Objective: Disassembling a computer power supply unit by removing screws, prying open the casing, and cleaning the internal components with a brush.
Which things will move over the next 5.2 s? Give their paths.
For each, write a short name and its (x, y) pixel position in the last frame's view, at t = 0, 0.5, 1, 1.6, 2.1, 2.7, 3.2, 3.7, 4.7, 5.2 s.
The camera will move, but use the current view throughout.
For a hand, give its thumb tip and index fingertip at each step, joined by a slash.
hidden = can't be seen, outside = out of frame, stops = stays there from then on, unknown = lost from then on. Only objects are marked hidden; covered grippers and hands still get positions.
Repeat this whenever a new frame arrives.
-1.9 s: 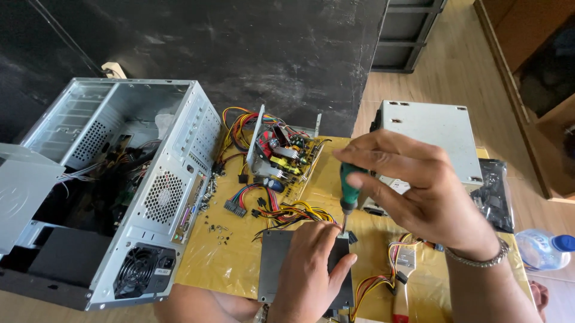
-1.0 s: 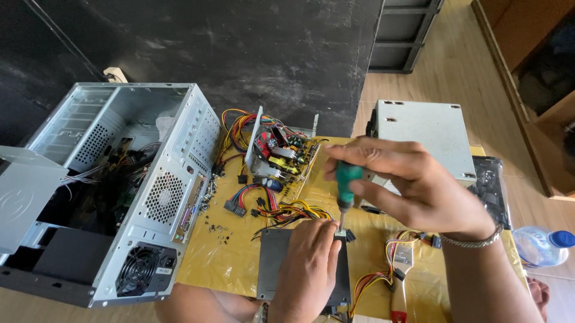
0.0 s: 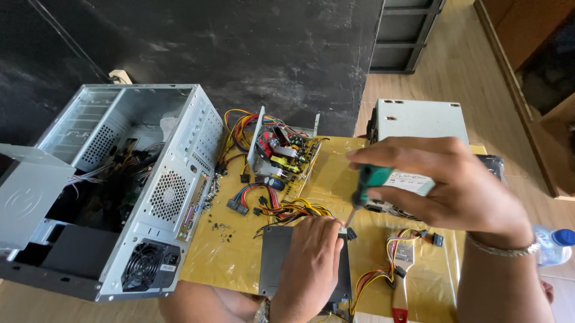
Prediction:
green-handled screwdriver: (363, 193) (426, 208) (482, 260) (528, 285) (502, 268) (470, 247) (450, 250) stops
wooden paintbrush with red tip: (402, 277) (402, 277) (402, 277) (402, 277) (402, 277) (402, 277) (402, 277) (402, 277) (402, 277) (450, 295)
black metal power supply cover: (305, 263) (305, 263) (305, 263) (305, 263) (305, 263) (305, 263) (306, 261) (318, 253) (247, 244) (256, 258)
left hand: (342, 242)/(343, 228) (341, 237)/(342, 235) (355, 229)/(345, 230) (221, 241)/(219, 242) (205, 234)/(205, 233) (257, 300)/(237, 234) (290, 294)/(257, 246) (292, 299)/(250, 241) (216, 251)/(258, 194) (201, 271)/(253, 203)
right hand: (373, 201)/(357, 163) (441, 222)/(466, 180) (514, 282)/(549, 277) (544, 316)/outside unknown

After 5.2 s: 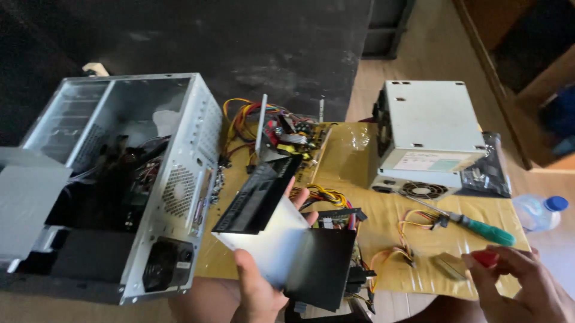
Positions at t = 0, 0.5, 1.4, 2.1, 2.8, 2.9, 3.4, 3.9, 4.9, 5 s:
wooden paintbrush with red tip: (464, 263) (475, 245) (372, 281) (391, 252) (371, 279) (384, 251) (391, 272) (379, 301) (371, 258) (366, 277)
black metal power supply cover: (283, 242) (287, 221) (324, 245) (316, 248) (314, 256) (315, 257) (310, 260) (304, 241) (317, 254) (314, 238)
left hand: (240, 258)/(276, 187) (267, 275)/(267, 194) (287, 305)/(303, 203) (260, 238)/(319, 210) (272, 221)/(350, 224) (270, 222)/(345, 224) (274, 233)/(313, 200) (277, 253)/(290, 212) (268, 254)/(304, 202) (264, 247)/(311, 208)
right hand: (467, 264)/(488, 253) (449, 250)/(455, 234) (348, 270)/(344, 251) (352, 269)/(351, 253) (341, 304)/(350, 293) (360, 265)/(352, 252) (366, 283)/(368, 275) (357, 299)/(353, 284) (344, 265)/(342, 248) (345, 283)/(333, 267)

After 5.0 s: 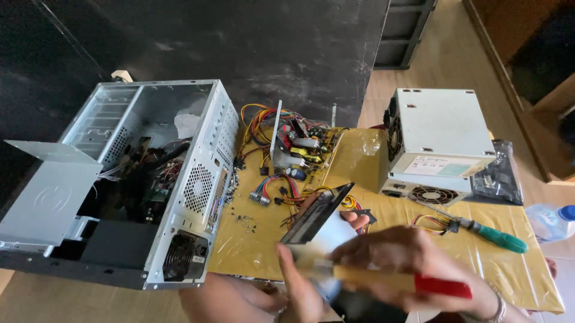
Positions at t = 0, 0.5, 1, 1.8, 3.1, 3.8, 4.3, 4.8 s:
wooden paintbrush with red tip: (377, 278) (376, 238) (384, 195) (363, 220) (365, 240) (378, 249) (397, 234) (430, 233)
black metal power supply cover: (325, 242) (324, 242) (339, 163) (327, 185) (311, 201) (332, 231) (323, 232) (230, 200)
left hand: (278, 248)/(324, 212) (289, 197)/(353, 207) (309, 220)/(320, 178) (300, 211)/(312, 176) (290, 208)/(336, 190) (286, 214)/(327, 220) (283, 216)/(334, 209) (211, 211)/(246, 190)
right hand: (357, 281)/(346, 266) (350, 240)/(348, 222) (366, 194)/(367, 195) (348, 227)/(340, 208) (354, 252)/(343, 237) (348, 253)/(350, 250) (368, 249)/(362, 243) (404, 241)/(404, 226)

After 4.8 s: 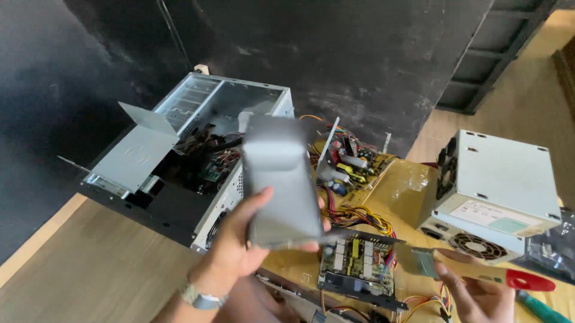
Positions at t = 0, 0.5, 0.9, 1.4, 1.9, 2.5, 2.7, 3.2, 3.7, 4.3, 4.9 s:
green-handled screwdriver: (535, 306) (535, 306) (535, 306) (535, 306) (535, 306) (535, 306) (535, 306) (535, 306) (535, 306) (535, 306) (518, 285)
wooden paintbrush with red tip: (472, 271) (454, 271) (449, 271) (447, 275) (450, 277) (475, 278) (481, 300) (456, 281) (451, 280) (444, 273) (448, 276)
black metal power supply cover: (283, 187) (194, 35) (193, 66) (191, 75) (189, 78) (236, 87) stops
black power supply base with circuit board and cables: (359, 266) (359, 266) (359, 266) (359, 266) (359, 266) (359, 266) (359, 266) (359, 266) (359, 266) (361, 250) (372, 249)
left hand: (269, 190)/(300, 181) (200, 71)/(202, 67) (187, 73)/(189, 76) (180, 87)/(183, 89) (180, 79)/(187, 85) (237, 149)/(249, 111) (333, 250)/(336, 231) (331, 266)/(334, 257) (344, 266)/(366, 263) (352, 276)/(347, 252) (365, 270)/(363, 242)
right hand: (440, 271)/(443, 258) (426, 269)/(429, 263) (427, 275)/(423, 263) (427, 277)/(425, 261) (425, 275)/(427, 260) (445, 274)/(457, 262) (455, 279)/(466, 265) (434, 270)/(434, 254) (432, 271)/(432, 254) (440, 269)/(430, 247) (521, 296)/(527, 279)

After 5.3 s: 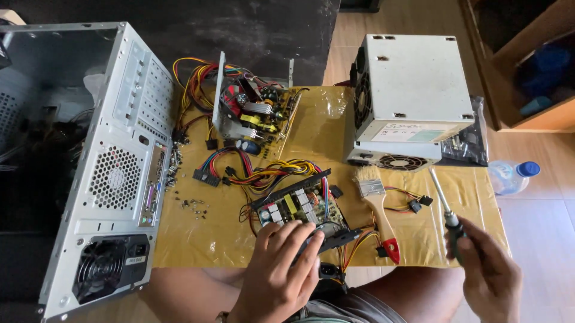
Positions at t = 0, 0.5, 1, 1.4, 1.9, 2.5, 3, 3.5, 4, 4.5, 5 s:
green-handled screwdriver: (453, 223) (402, 282) (401, 276) (398, 275) (400, 274) (396, 271) (406, 266) (400, 262) stops
black power supply base with circuit board and cables: (301, 214) (301, 201) (301, 198) (301, 197) (301, 197) (296, 197) stops
left hand: (316, 261)/(319, 233) (324, 232)/(349, 197) (332, 223)/(352, 190) (334, 223)/(352, 191) (334, 224)/(353, 192) (333, 227)/(348, 201) (342, 225)/(349, 205) (342, 225)/(350, 204) (342, 223)/(348, 205) (344, 223)/(350, 204) (355, 218)/(364, 186)
right hand: (458, 245)/(456, 222) (406, 307)/(409, 281) (409, 302)/(410, 273) (408, 301)/(410, 274) (410, 298)/(410, 273) (411, 285)/(395, 271) (404, 290)/(418, 271) (422, 281)/(420, 269) (420, 279)/(418, 264) (410, 286)/(422, 263) (431, 273)/(416, 262)

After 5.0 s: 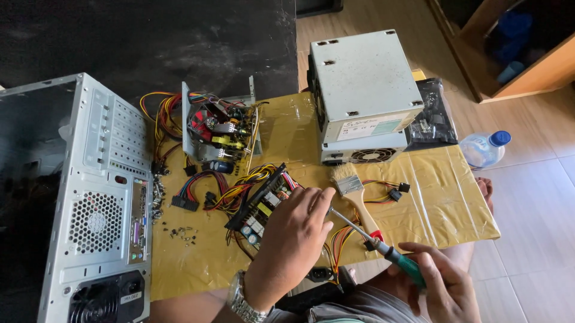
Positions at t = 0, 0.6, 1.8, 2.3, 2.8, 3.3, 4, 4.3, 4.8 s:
green-handled screwdriver: (388, 252) (388, 252) (390, 261) (402, 245) (371, 283) (368, 281) (372, 273) stops
black power supply base with circuit board and cables: (274, 208) (276, 207) (274, 209) (284, 220) (284, 220) (281, 211) stops
left hand: (328, 220)/(329, 188) (330, 215)/(340, 200) (335, 224)/(331, 223) (183, 249)/(183, 238) (249, 237)/(240, 222) (315, 238)/(319, 217) (312, 237)/(316, 216) stops
right hand: (417, 260)/(402, 250) (398, 272)/(401, 249) (408, 275)/(406, 267) (420, 265)/(405, 252) (388, 299)/(376, 290) (381, 298)/(369, 289) (375, 296)/(381, 269) (377, 291)/(386, 274) (391, 285)/(389, 270)

